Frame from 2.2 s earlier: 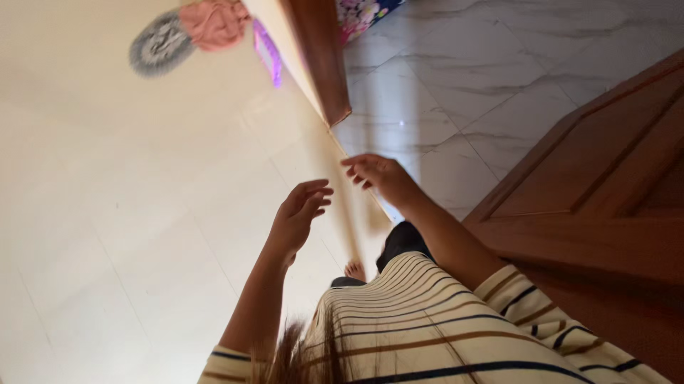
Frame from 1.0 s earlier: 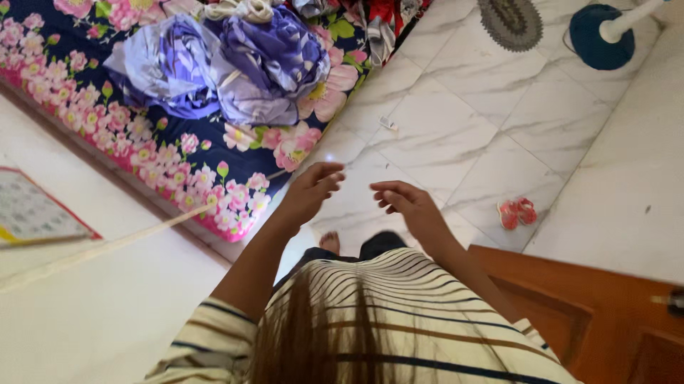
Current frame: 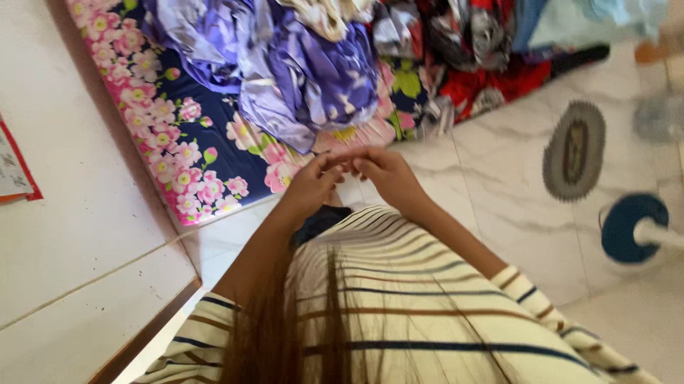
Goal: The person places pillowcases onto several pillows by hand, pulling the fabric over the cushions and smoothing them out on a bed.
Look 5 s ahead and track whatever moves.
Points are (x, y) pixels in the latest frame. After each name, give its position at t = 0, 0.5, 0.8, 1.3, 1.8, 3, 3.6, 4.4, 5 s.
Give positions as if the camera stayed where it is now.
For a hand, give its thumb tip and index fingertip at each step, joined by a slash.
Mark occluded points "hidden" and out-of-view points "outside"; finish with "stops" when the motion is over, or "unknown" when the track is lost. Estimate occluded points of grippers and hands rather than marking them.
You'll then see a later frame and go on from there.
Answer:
cream ruffled pillowcase: (329, 15) (329, 15) (329, 15) (329, 15) (329, 15) outside outside (300, 14) (309, 27)
purple patterned sheet: (273, 64) (273, 64) (281, 68) (264, 46) (279, 62) (191, 38) stops
left hand: (340, 170)/(345, 162) (301, 138)/(300, 136) (284, 151)/(284, 150) (274, 126)/(272, 128) (313, 103)/(314, 106) (270, 3)/outside outside outside outside
right hand: (359, 163)/(345, 159) (355, 121)/(356, 120) (310, 104)/(307, 98) (290, 115)/(282, 113) (328, 74)/(327, 69) outside outside outside outside

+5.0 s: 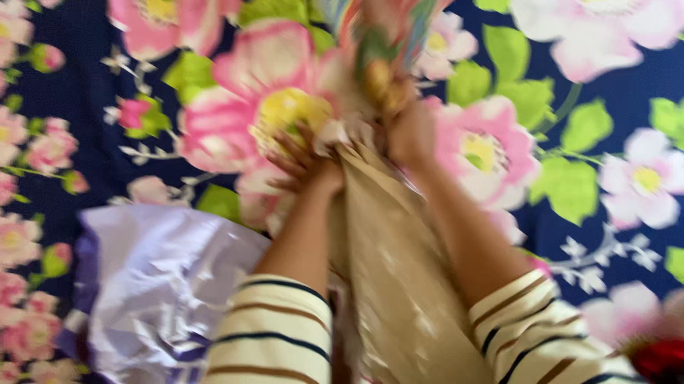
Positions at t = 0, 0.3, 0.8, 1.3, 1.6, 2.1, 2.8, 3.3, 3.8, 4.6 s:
cream ruffled pillowcase: (395, 272) (382, 308) (411, 383) outside outside outside outside outside outside outside
red floral pillow: (383, 37) (429, 145) outside hidden hidden hidden hidden hidden hidden outside
left hand: (338, 142)/(299, 123) (334, 172)/(310, 143) outside outside outside unknown
right hand: (383, 108)/(400, 84) (412, 226)/(413, 212) outside unknown

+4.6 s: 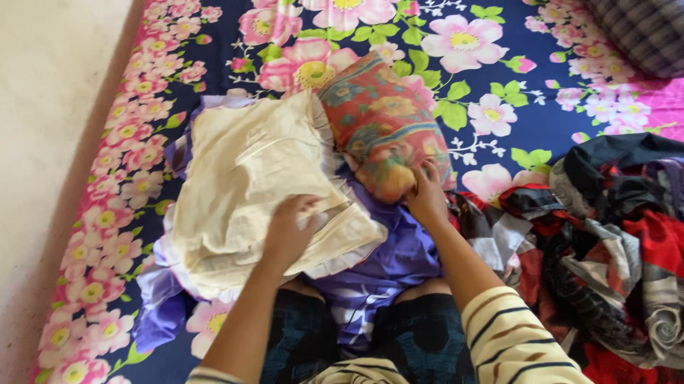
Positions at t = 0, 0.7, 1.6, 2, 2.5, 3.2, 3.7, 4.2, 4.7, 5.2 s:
cream ruffled pillowcase: (262, 187) (248, 195) (248, 195) (248, 195) (248, 195) (248, 195) (248, 195) (248, 195) (234, 184) (240, 188)
red floral pillow: (383, 126) (398, 216) (499, 264) (452, 257) (405, 270) (393, 304) (347, 297) (314, 276) (318, 284) (337, 283)
left hand: (317, 215)/(314, 198) (378, 208)/(374, 189) (381, 252)/(374, 189) (356, 244)/(388, 222) (363, 234)/(374, 222) (358, 233)/(355, 215) (252, 236)/(252, 212) (255, 241)/(251, 220) (235, 224)/(236, 208) (231, 233)/(224, 210)
right hand: (408, 191)/(414, 163) (410, 215)/(415, 164) (558, 175)/(569, 138) (545, 222)/(536, 181) (474, 229)/(455, 207) (397, 269)/(387, 254) (339, 276)/(337, 251) (317, 205)/(325, 187) (298, 208)/(308, 193) (327, 208)/(329, 201)

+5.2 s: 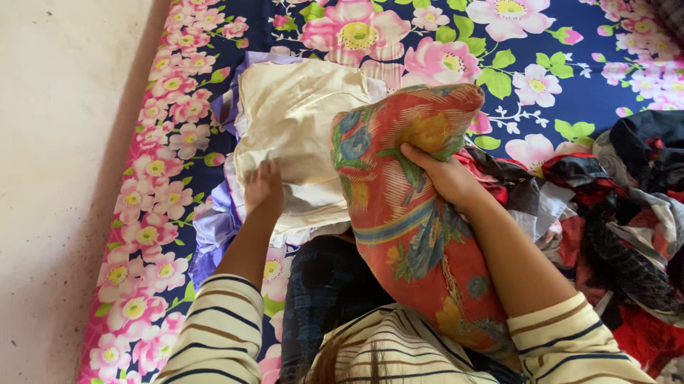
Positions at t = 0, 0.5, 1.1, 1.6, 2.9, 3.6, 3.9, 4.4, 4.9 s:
cream ruffled pillowcase: (294, 139) (296, 136) (312, 116) (326, 144) (307, 179) (367, 153) (356, 152) (405, 151) (386, 150)
red floral pillow: (417, 219) (421, 211) (352, 235) (383, 264) (389, 262) (397, 254) (410, 249) (423, 255) (424, 255)
left hand: (281, 184)/(277, 161) (271, 148)/(269, 140) (254, 150)/(263, 159) (360, 203)/(362, 194) (377, 229)/(367, 207) (320, 217)/(310, 191) (345, 225)/(349, 203) (366, 233)/(369, 217) (386, 234)/(383, 223)
right hand: (407, 148)/(401, 146) (415, 163)/(409, 150) (321, 203)/(312, 170) (313, 169)/(313, 143) (379, 184)/(376, 154) (464, 211)/(456, 206) (430, 152)/(420, 130) (466, 152)/(471, 129) (362, 160)/(359, 121)

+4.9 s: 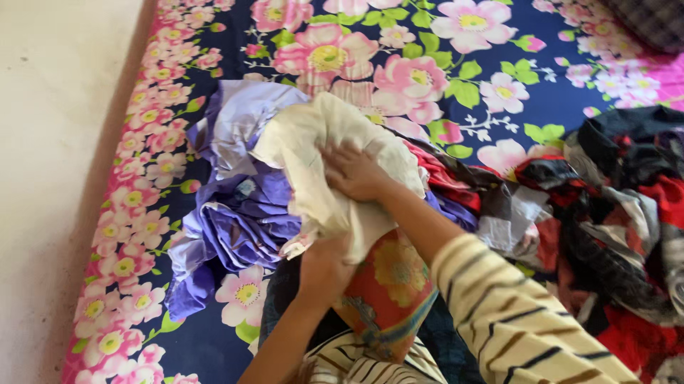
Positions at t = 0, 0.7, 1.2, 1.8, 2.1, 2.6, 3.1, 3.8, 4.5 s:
cream ruffled pillowcase: (337, 171) (331, 175) (372, 145) (354, 177) (349, 178) (350, 135) (347, 137) (345, 129) (362, 160)
red floral pillow: (385, 272) (370, 266) (377, 261) (386, 279) (371, 270) (357, 226) (331, 227) (391, 176) (404, 201)
left hand: (351, 252)/(347, 242) (334, 251)/(336, 229) (331, 233)/(337, 210) (361, 275)/(363, 253) (317, 268)/(315, 253) (289, 209)/(291, 202) (331, 238)/(326, 223) (359, 212)/(363, 196) (328, 241)/(330, 233)
right hand: (323, 181)/(317, 144) (369, 154)/(382, 149) (456, 126)/(460, 112) (416, 205)/(421, 192) (416, 226)/(415, 212) (424, 182)/(408, 180) (408, 196)/(412, 194) (469, 203)/(461, 188) (354, 242)/(335, 229)

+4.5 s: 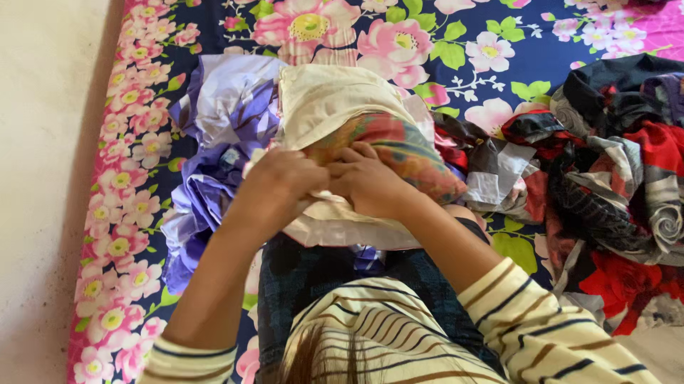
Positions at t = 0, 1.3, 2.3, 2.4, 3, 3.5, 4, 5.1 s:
cream ruffled pillowcase: (342, 112) (357, 132) (354, 149) (360, 149) (364, 128) (371, 123) (363, 137) (360, 149)
red floral pillow: (385, 149) (369, 196) (392, 205) (398, 201) (406, 188) (416, 165) (412, 175) (411, 191)
left hand: (313, 193)/(313, 183) (346, 191)/(369, 190) (376, 238)/(384, 202) (375, 242)/(384, 209) (362, 180)/(360, 147) (358, 155)/(328, 137) (343, 187)/(331, 181) (323, 205)/(317, 194)
right hand: (341, 198)/(322, 187) (430, 216)/(428, 206) (432, 186)/(435, 182) (442, 178)/(447, 176) (434, 173)/(442, 167) (363, 195)/(375, 159) (343, 191)/(346, 180) (332, 211)/(333, 215)

